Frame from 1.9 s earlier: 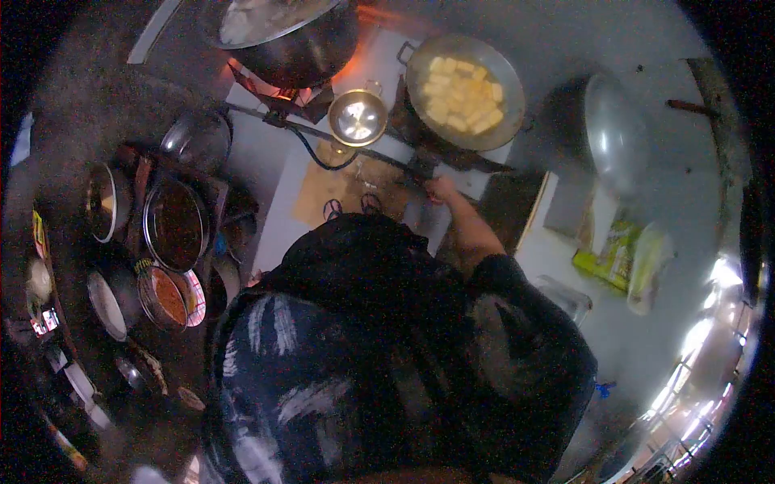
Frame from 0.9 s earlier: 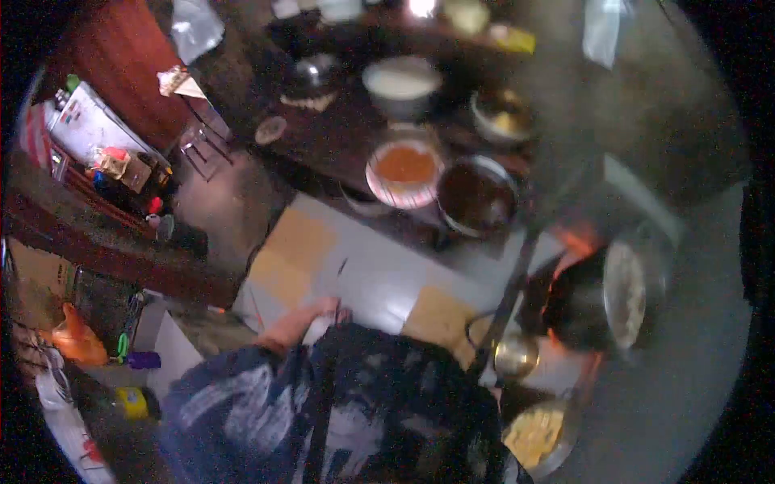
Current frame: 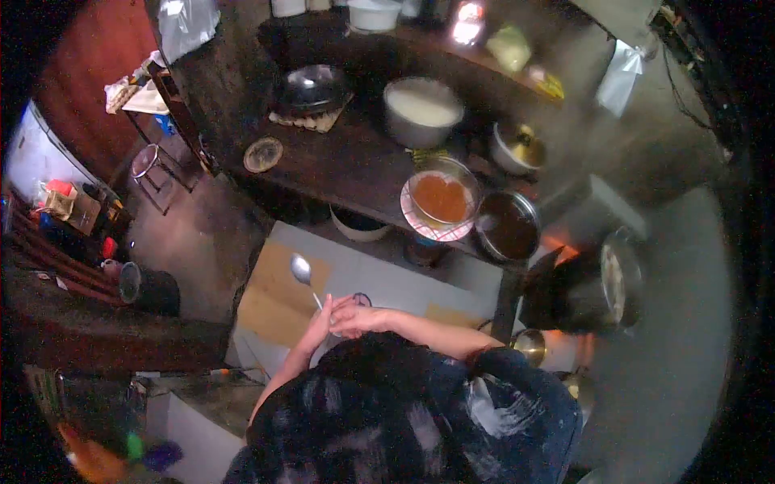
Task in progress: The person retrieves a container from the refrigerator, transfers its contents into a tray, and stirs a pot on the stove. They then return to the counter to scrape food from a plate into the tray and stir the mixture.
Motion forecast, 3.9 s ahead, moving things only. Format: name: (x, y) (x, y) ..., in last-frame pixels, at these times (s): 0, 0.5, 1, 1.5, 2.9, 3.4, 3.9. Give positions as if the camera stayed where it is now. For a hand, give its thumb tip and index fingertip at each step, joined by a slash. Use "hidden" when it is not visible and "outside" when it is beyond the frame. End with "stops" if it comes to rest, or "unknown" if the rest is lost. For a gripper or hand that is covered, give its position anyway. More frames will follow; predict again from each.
metal spoon: (305, 276) (454, 172) (446, 226) hidden hidden hidden hidden
left hand: (327, 290)/(349, 296) (298, 271)/(292, 271) (268, 311)/(281, 326) (203, 301)/(203, 309) (96, 242)/(96, 244) (62, 159)/(63, 159) unknown
right hand: (333, 326)/(339, 331) (465, 207)/(466, 199) (453, 214)/(453, 206) (245, 175)/(250, 170) (110, 148)/(115, 147) (116, 147)/(121, 145) (96, 126)/(100, 124)

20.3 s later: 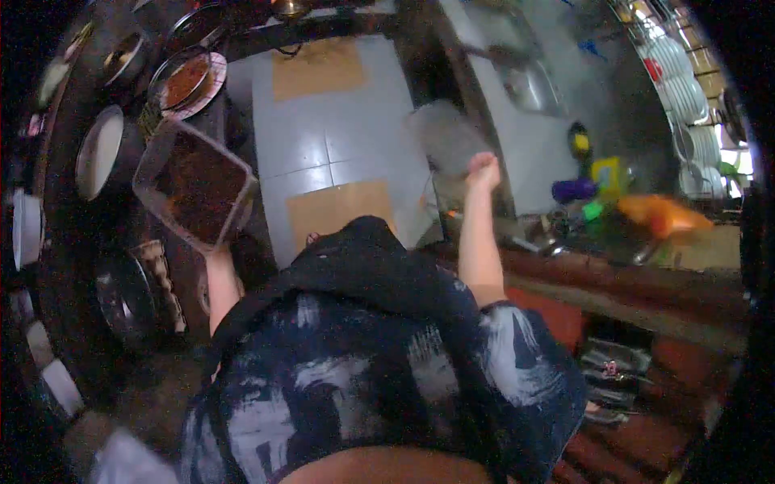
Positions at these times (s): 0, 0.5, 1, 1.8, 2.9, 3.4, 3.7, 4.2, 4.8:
metal spoon: hidden hidden hidden (180, 68) (180, 68) (180, 68) (174, 77) (169, 63) (148, 82)
rectangular plastic container of dark brown crumbs: hidden (189, 172) (190, 163) (184, 180) (215, 163) (196, 137) (208, 147) stops
translucent plastic lid: (448, 140) (518, 155) hidden hidden hidden hidden hidden hidden hidden
round metal strainer of orange crumbs: (184, 82) (184, 82) (184, 82) (184, 82) (184, 82) (184, 82) (175, 98) (169, 90) (155, 111)
right hand: (495, 155)/(487, 150) (504, 159)/(499, 160) (376, 84)/(378, 89) (234, 64)/(235, 68) (210, 71)/(211, 70) (192, 57)/(181, 53) (181, 72)/(184, 71) (190, 55)/(179, 58) (175, 75)/(166, 75)

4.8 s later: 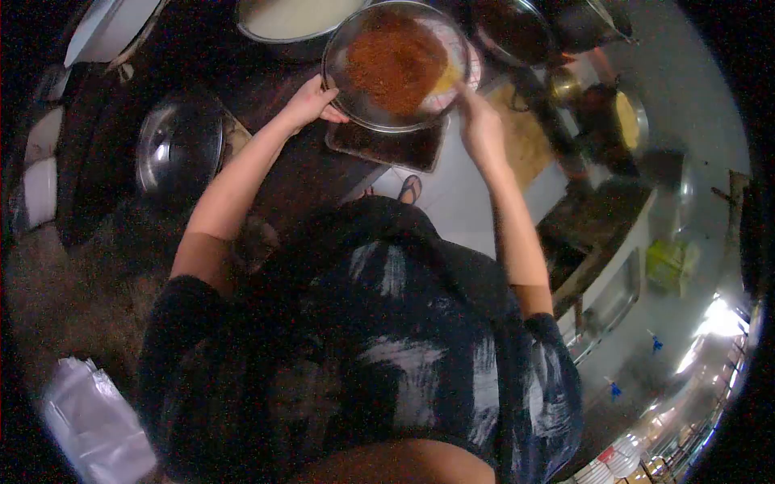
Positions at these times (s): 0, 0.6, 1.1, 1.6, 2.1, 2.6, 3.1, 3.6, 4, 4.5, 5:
metal spoon: (441, 70) (398, 87) (386, 101) (408, 129) (410, 147) (406, 140) (419, 99) (407, 104) (425, 127) (418, 148) (396, 127)
round metal strainer of orange crumbs: (397, 64) (379, 76) (379, 77) (384, 74) (380, 68) (378, 67) (385, 76) (384, 74) (384, 64) (381, 50) (385, 50)
left hand: (339, 83)/(340, 79) (322, 95)/(323, 87) (320, 94)/(322, 87) (324, 92)/(324, 87) (319, 91)/(318, 89) (318, 90)/(318, 85) (326, 91)/(323, 88) (325, 92)/(324, 87) (324, 85)/(324, 83) (322, 74)/(320, 75) (325, 73)/(325, 69)
right hand: (464, 102)/(458, 82) (439, 118)/(425, 93) (430, 133)/(415, 109) (444, 144)/(427, 126) (432, 155)/(421, 142) (429, 148)/(419, 136) (442, 120)/(431, 101) (441, 128)/(427, 112) (452, 141)/(439, 130) (442, 151)/(443, 152) (414, 137)/(407, 130)

